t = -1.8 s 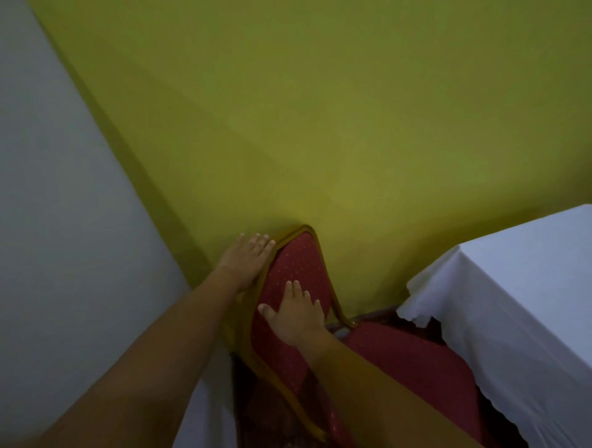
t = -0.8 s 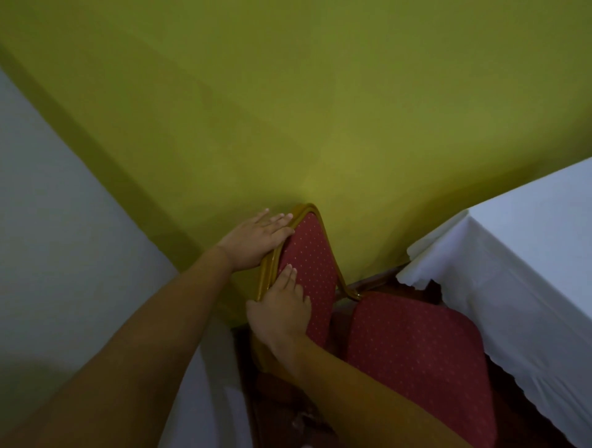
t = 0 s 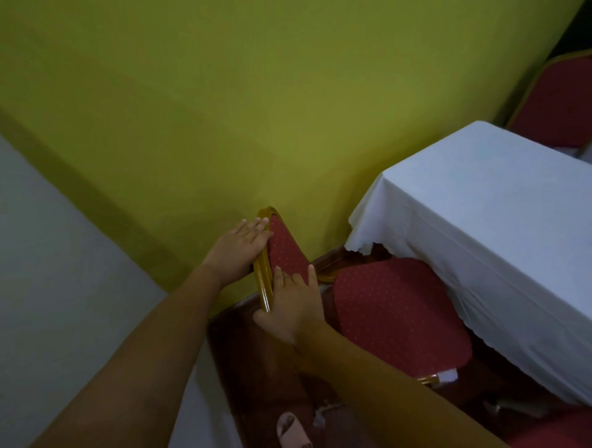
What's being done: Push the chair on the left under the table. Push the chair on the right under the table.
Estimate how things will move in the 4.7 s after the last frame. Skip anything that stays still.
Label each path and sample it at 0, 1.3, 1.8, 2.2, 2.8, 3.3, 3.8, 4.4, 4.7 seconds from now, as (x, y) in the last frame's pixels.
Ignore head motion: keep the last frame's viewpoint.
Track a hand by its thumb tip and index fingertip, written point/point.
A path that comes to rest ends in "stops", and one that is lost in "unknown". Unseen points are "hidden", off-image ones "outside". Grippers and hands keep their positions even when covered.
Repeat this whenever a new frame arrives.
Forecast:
red padded chair with gold frame: (340, 300) (406, 292) (403, 292) (409, 282) (400, 270) (399, 276) stops
left hand: (249, 267)/(262, 237) (388, 300)/(381, 254) (404, 293)/(403, 253) (415, 277)/(409, 243) (408, 264)/(411, 218) (397, 268)/(396, 224) (520, 417)/(512, 356) outside outside
right hand: (254, 305)/(278, 261) (408, 338)/(415, 300) (418, 302)/(443, 283) (437, 283)/(460, 272) (433, 268)/(460, 259) (450, 303)/(476, 285) outside outside unknown

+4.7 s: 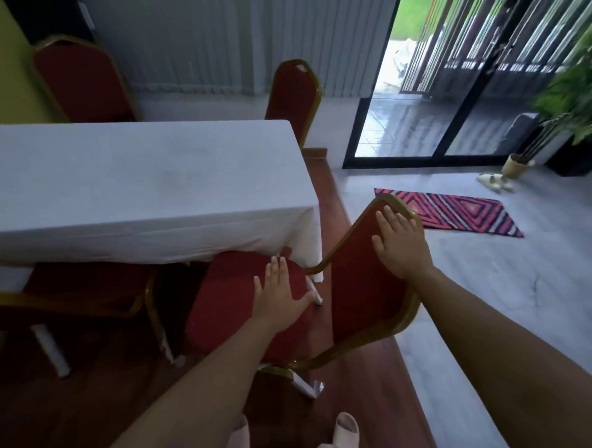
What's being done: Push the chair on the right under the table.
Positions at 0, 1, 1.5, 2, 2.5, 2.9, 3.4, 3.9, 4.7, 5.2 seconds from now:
red padded chair with gold frame: (338, 305) (365, 293) (350, 299) (330, 292) (310, 298) (309, 296) (280, 300) (243, 292) (208, 290) (191, 277)
left hand: (315, 289)/(278, 256) (425, 274)/(411, 240) (419, 294)/(406, 257) (364, 311)/(338, 274) (307, 340)/(269, 299) (335, 313)/(295, 284) (276, 326)/(239, 304) (217, 312)/(187, 290) (148, 280)/(151, 269) (126, 257)/(129, 249)
right hand: (376, 234)/(381, 211) (416, 210)/(399, 206) (419, 229)/(400, 220) (380, 243)/(369, 250) (356, 282)/(355, 288) (358, 274)/(344, 269) (317, 304)/(316, 301) (268, 300)/(266, 286) (240, 269)/(236, 270) (215, 252)/(214, 254)

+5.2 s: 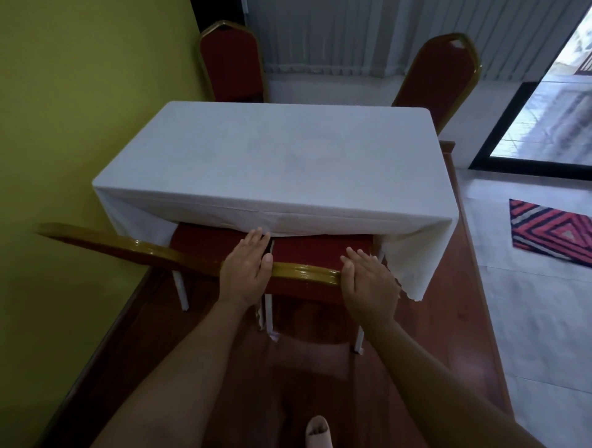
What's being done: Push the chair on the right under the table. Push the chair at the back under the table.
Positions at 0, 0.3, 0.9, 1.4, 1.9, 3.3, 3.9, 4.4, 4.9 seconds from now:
red padded chair with gold frame: (310, 272) (301, 270) (297, 267) (292, 273) stops
left hand: (269, 247)/(267, 236) (255, 242)/(254, 228) (255, 246)/(251, 230) (323, 230)/(312, 216) (461, 253)/(442, 235) (530, 111)/(515, 104) (526, 46)/(513, 42) (469, 23)/(457, 20) (427, 26)/(415, 24)
right hand: (351, 261)/(344, 259) (335, 255)/(330, 254) (338, 261)/(335, 249) (399, 253)/(400, 235) (538, 256)/(529, 237) (567, 115)/(563, 112) (549, 55)/(542, 53) (491, 28)/(485, 28) (441, 23)/(434, 25)

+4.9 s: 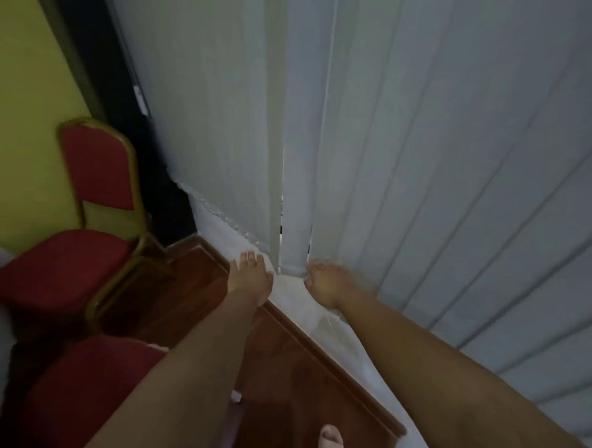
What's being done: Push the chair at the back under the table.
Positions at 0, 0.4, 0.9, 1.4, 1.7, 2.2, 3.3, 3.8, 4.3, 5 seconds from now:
red padded chair with gold frame: (97, 236) (97, 236) (97, 236) (97, 236) (97, 236) (97, 236) (90, 214) (63, 225) (50, 242) (46, 236)
left hand: (268, 268)/(258, 249) (239, 240)/(224, 230) (155, 217)/(136, 216) (112, 196)/(93, 196) (112, 170)/(94, 169) (107, 144)/(90, 143) (122, 149)/(92, 144) (109, 169)/(75, 164) (90, 199)/(52, 209) (73, 163)/(34, 183)
right hand: (307, 275)/(308, 265) (271, 238)/(267, 229) (192, 199)/(187, 195) (159, 158)/(154, 154) (138, 133)/(133, 129) (100, 114)/(82, 106) (104, 131)/(74, 123) (82, 143)/(52, 132) (68, 159)/(43, 153) (40, 148)/(26, 157)

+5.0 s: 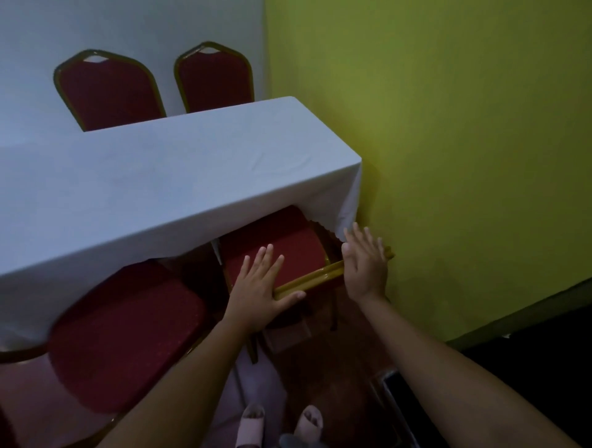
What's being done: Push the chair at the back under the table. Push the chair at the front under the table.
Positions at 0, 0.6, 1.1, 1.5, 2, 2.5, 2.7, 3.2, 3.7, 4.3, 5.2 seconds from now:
red padded chair with gold frame: (296, 265) (288, 263) (271, 268) (294, 263) (288, 253) (293, 248) (298, 243) (298, 250) stops
left hand: (301, 293)/(280, 251) (290, 270)/(269, 252) (265, 276)/(244, 256) (307, 268)/(285, 252) (288, 246)/(265, 232) (292, 242)/(267, 220) (287, 245)/(260, 220) (181, 278)/(172, 253) (56, 311)/(50, 286) outside outside
right hand: (347, 242)/(346, 229) (339, 227)/(331, 218) (320, 234)/(310, 228) (356, 223)/(343, 220) (336, 209)/(326, 206) (342, 204)/(334, 197) (340, 208)/(341, 197) (297, 237)/(321, 220) (142, 278)/(159, 251) outside outside

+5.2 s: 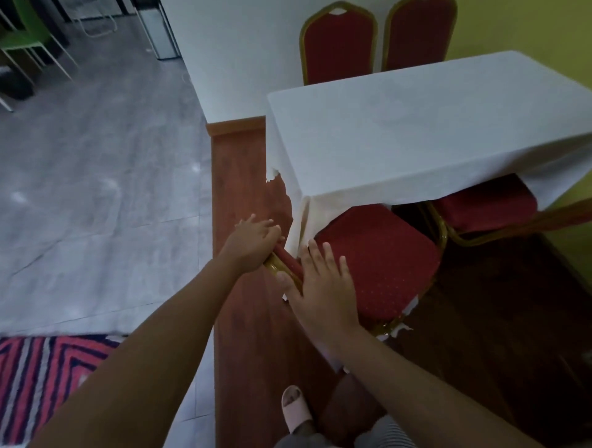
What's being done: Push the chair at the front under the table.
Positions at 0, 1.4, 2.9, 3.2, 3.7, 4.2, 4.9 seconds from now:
red padded chair with gold frame: (347, 268) (368, 263) (428, 259) (441, 250) (451, 236) (461, 225) (427, 225)
left hand: (275, 224)/(281, 240) (334, 243)/(343, 250) (483, 254)/(477, 248) (493, 244)/(490, 242) (483, 214)/(468, 219) (475, 206)/(467, 212) (410, 196)/(409, 179)
right hand: (282, 269)/(304, 241) (391, 295)/(402, 264) (572, 245)/(539, 230) (582, 228)/(547, 217) (559, 198)/(530, 192) (561, 187)/(532, 182) (544, 194)/(554, 182)

